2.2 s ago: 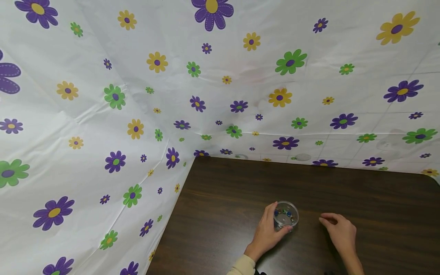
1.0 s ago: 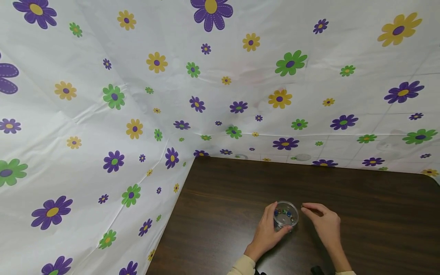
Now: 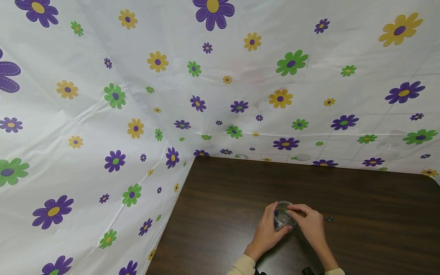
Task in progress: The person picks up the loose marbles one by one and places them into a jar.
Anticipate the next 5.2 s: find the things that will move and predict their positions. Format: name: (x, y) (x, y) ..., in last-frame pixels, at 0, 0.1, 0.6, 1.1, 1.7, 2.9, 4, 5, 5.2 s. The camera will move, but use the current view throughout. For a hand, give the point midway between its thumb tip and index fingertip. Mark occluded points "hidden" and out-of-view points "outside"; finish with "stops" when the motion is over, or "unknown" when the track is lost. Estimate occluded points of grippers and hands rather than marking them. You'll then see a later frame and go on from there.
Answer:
right hand: (292, 210) (292, 210) (292, 210) (291, 211) (305, 207) (340, 217) (335, 219) (329, 223) (327, 223)

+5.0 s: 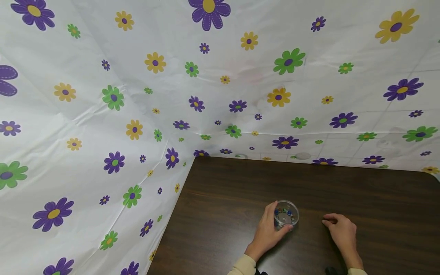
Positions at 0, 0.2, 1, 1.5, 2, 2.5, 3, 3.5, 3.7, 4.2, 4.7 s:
dark blue-green marble: (323, 220) (322, 219) (304, 207) (291, 207) (288, 209) (287, 210) (286, 211) hidden hidden hidden hidden
right hand: (329, 221) (328, 221) (309, 208) (296, 207) (293, 210) (291, 211) (291, 211) (291, 211) (293, 210) (296, 209) (304, 209)

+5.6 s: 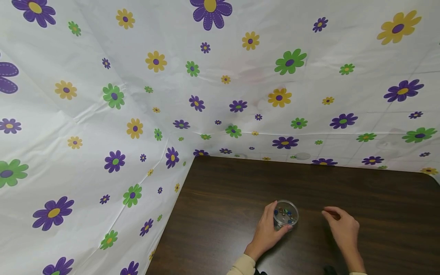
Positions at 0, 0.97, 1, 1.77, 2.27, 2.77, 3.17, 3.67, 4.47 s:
amber marble: (331, 216) (331, 216) (331, 216) (331, 216) (330, 215) (328, 216) (326, 211) (317, 206) (297, 207)
right hand: (329, 213) (339, 215) (339, 215) (337, 215) (336, 215) (335, 215) (333, 213) (323, 207) (301, 207)

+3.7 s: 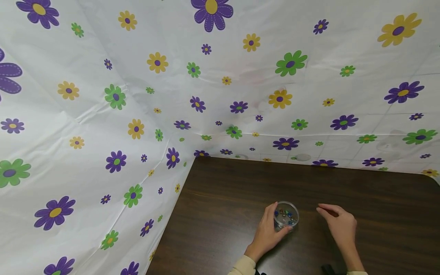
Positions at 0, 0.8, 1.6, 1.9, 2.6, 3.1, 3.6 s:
amber marble: (318, 207) (298, 208) (289, 212) (289, 211) (289, 212) (290, 211) hidden
right hand: (323, 208) (302, 208) (294, 213) (293, 213) (294, 213) (294, 213) (295, 218)

